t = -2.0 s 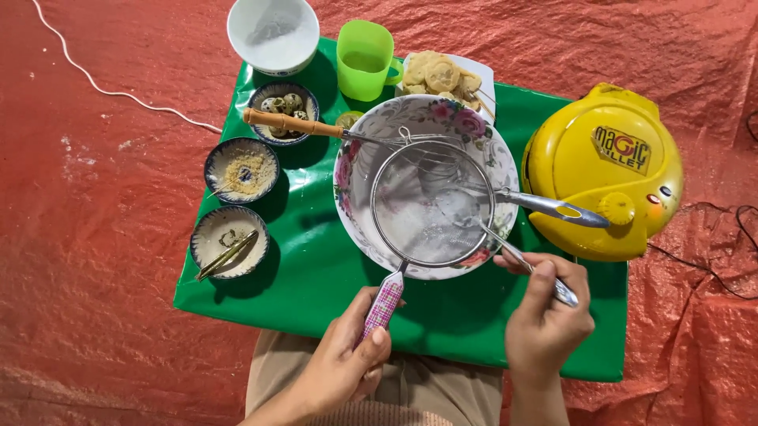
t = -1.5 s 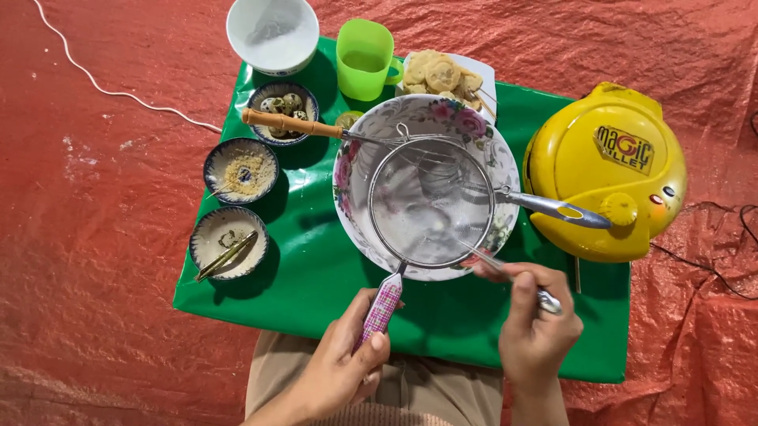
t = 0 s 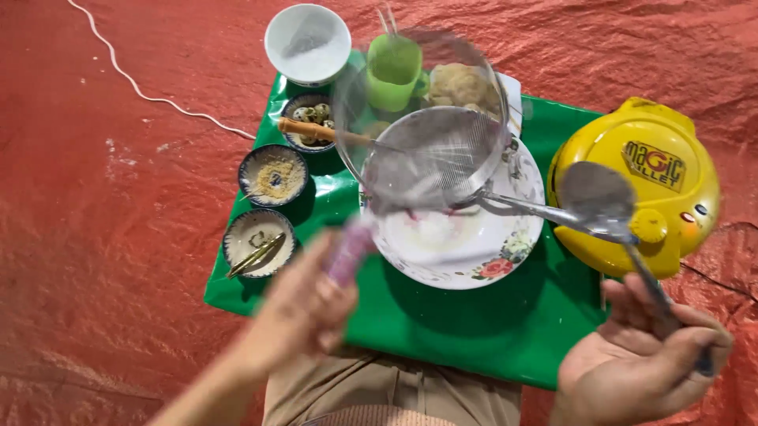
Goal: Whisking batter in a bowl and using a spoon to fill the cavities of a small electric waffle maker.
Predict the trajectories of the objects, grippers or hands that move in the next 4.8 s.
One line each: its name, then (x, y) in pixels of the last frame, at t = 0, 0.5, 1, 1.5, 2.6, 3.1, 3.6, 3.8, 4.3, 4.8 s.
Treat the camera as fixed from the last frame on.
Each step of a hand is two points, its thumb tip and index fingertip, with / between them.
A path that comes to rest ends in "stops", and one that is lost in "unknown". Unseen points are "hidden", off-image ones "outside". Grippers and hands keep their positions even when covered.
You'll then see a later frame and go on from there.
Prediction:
metal sieve with pink plaid handle: (410, 136) (288, 33) (295, 38) (301, 39) stops
metal spoon: (634, 254) (571, 252) (550, 239) (537, 227) (322, 54) (282, 53) (289, 55) stops
left hand: (338, 281)/(359, 239) (202, 51)/(257, 93) (212, 63)/(245, 102) (231, 82)/(257, 101) (245, 43)/(236, 21) (259, 57)/(264, 50) (244, 68)/(225, 49) (159, 99)/(138, 71) (302, 140)/(307, 130) (276, 120)/(302, 133)
right hand: (708, 337)/(681, 313) (645, 306)/(622, 292) (616, 278)/(595, 271) (586, 263)/(573, 260) (324, 72)/(323, 50) (306, 89)/(300, 46) (509, 283)/(493, 269) (566, 324)/(544, 317) (561, 282)/(560, 262) (586, 232)/(586, 220)

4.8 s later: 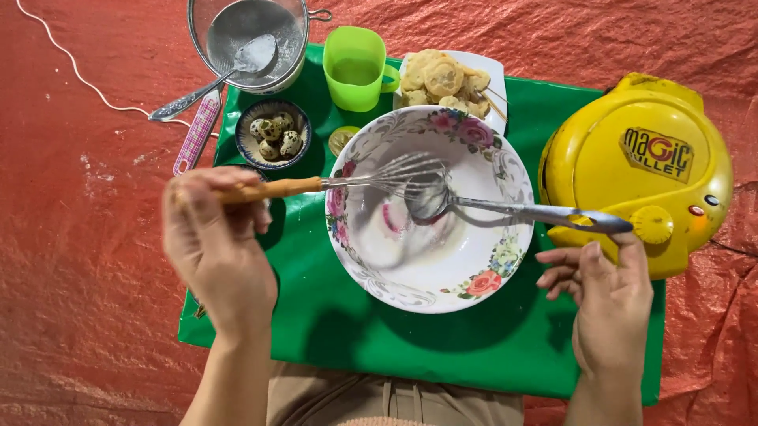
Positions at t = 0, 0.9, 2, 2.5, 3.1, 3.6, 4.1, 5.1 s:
wire whisk with wooden handle: (322, 185) (282, 228) (286, 231) (286, 234) (284, 234) (285, 246) (284, 256) (277, 254)
long metal ladle: (516, 209) (533, 244) (533, 216) (531, 212) (536, 259) (504, 253) (509, 248) (531, 204)
left hand: (191, 186)/(231, 190) (148, 308)/(179, 276) (146, 324)/(180, 286) (147, 333)/(179, 295) (147, 329)/(182, 292) (156, 327)/(192, 291) (144, 342)/(183, 303) (138, 335)/(175, 301)
right hand: (594, 244)/(594, 224) (595, 257)/(601, 247) (581, 217)/(588, 212) (570, 204)/(576, 204) (583, 254)/(587, 253) (549, 250)/(550, 245) (558, 239)/(559, 237) (572, 207)/(581, 204)

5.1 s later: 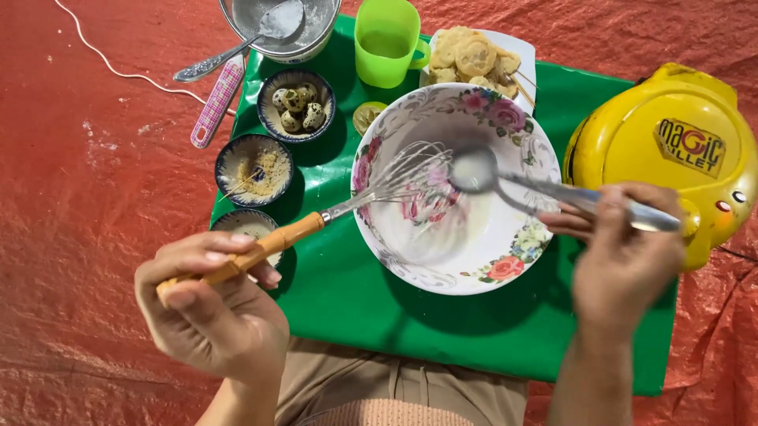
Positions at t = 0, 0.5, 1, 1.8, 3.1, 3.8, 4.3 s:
wire whisk with wooden handle: (316, 220) (318, 222) (318, 227) (274, 238) (314, 224) (310, 226) (301, 228)
long metal ladle: (560, 192) (558, 213) (536, 206) stops
green plastic cup: (386, 43) (386, 43) (386, 43) (380, 38) (508, 85) (505, 67) (507, 59)
left hand: (175, 292)/(207, 263) (184, 275)/(221, 255) (182, 281)/(227, 257) (122, 306)/(171, 278) (193, 270)/(221, 251) (195, 271)/(228, 256) (193, 268)/(224, 256)
right hand: (609, 194)/(620, 192) (643, 211)/(666, 193) (712, 152)/(707, 143) (409, 30)/(426, 56) (555, 69)/(574, 71) (557, 46)/(565, 67) (564, 36)/(563, 54)

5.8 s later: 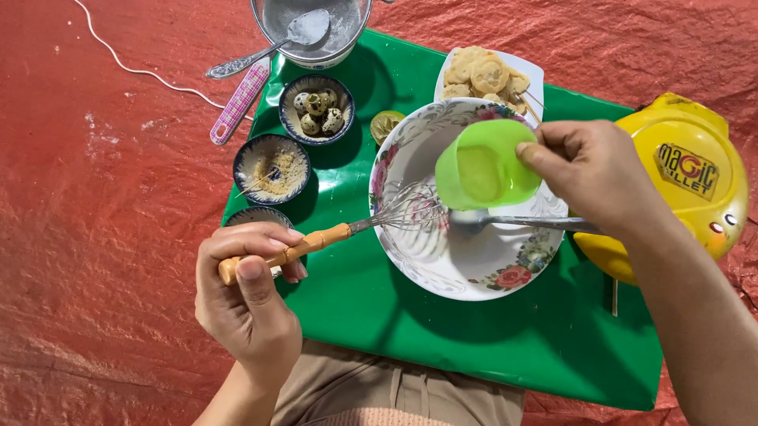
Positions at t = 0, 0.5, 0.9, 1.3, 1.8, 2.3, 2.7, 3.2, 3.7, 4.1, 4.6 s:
wire whisk with wooden handle: (343, 231) (340, 232) (341, 231) (343, 225) (398, 211) (419, 193) (417, 178) (434, 146) (457, 149) (477, 151) (439, 157)
long metal ladle: (557, 222) (557, 222) (557, 222) (557, 222) (557, 222) (553, 220) (557, 219) (563, 201) (529, 205) (529, 234) (569, 223)
green plastic cup: (488, 166) (439, 36) (403, 61) (410, 53) stops
left hand: (248, 259)/(269, 248) (241, 262)/(266, 252) (242, 262)/(265, 252) (239, 252)/(262, 245) (319, 219)/(327, 214) (361, 193)/(365, 196) (360, 175)/(363, 183) (340, 154)/(343, 158) (373, 151)/(368, 158) (397, 168)/(394, 167) (380, 171)/(375, 171)
right hand: (527, 151)/(526, 172) (479, 28)/(473, 37) (436, 56)/(437, 71) (449, 26)/outside (690, 253)/(722, 240) (665, 227)/(675, 234) (632, 224)/(639, 221) (597, 214)/(596, 205) (569, 213)/(555, 209) (569, 240)/(560, 234) (615, 231)/(606, 226)

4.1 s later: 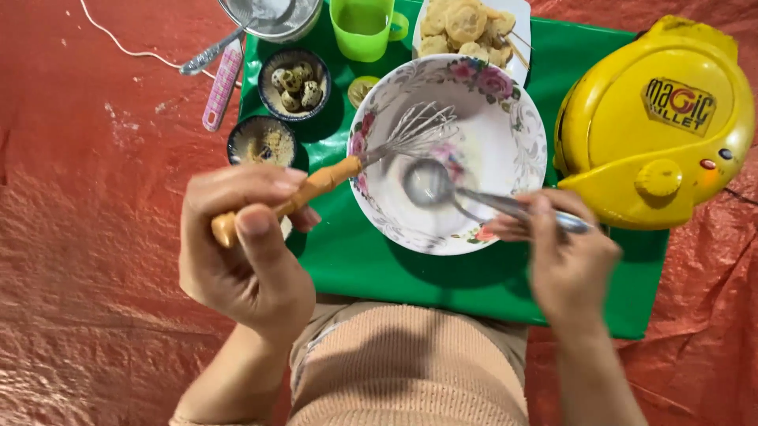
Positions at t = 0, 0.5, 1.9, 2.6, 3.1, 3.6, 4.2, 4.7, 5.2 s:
wire whisk with wooden handle: (353, 164) (331, 168) (310, 178) (302, 176) (301, 176) (311, 183) (315, 190) (302, 194) (302, 191)
long metal ladle: (495, 202) (536, 187) (463, 161) (539, 178) (514, 160) (486, 205) (493, 210) (494, 204) (495, 202)
left hand: (251, 208)/(277, 193) (258, 201)/(274, 191) (204, 232)/(232, 214) (193, 209)/(221, 198) (187, 212)/(224, 199) (193, 229)/(232, 210) (209, 232)/(240, 215) (201, 226)/(231, 214) (201, 225)/(231, 213)
right hand: (532, 207)/(526, 199) (585, 189)/(578, 184) (487, 160)/(477, 159) (592, 164)/(580, 164) (552, 165)/(543, 160) (523, 215)/(508, 207) (538, 211)/(520, 208) stops

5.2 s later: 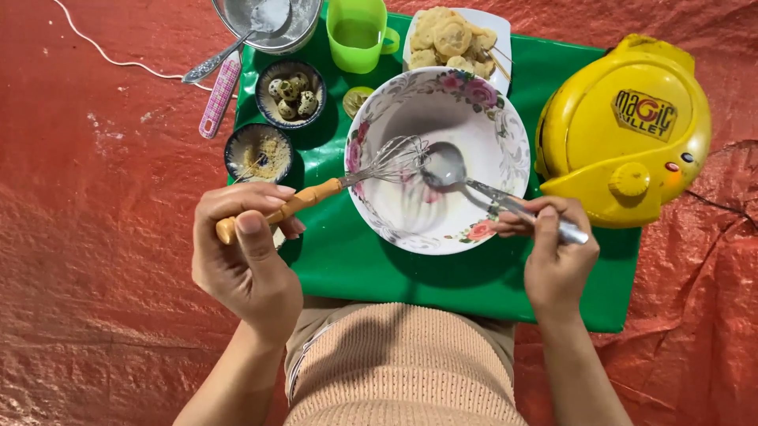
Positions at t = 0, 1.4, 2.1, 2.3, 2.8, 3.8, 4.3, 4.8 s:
long metal ladle: (502, 199) (483, 227) (493, 203) (523, 153) (471, 157) (508, 156) (521, 168) (529, 175)
left hand: (247, 214)/(268, 205) (228, 224)/(251, 213) (214, 234)/(238, 219) (231, 223)/(254, 211) (231, 222)/(255, 206) (249, 229)/(267, 213) (244, 230)/(268, 215) (230, 225)/(257, 209)
right hand: (546, 208)/(530, 207) (501, 260)/(494, 241) (525, 226)/(501, 213) (554, 183)/(541, 165) (497, 168)/(487, 161) (533, 158)/(522, 155) (546, 175)/(540, 169) (558, 177)/(548, 175)

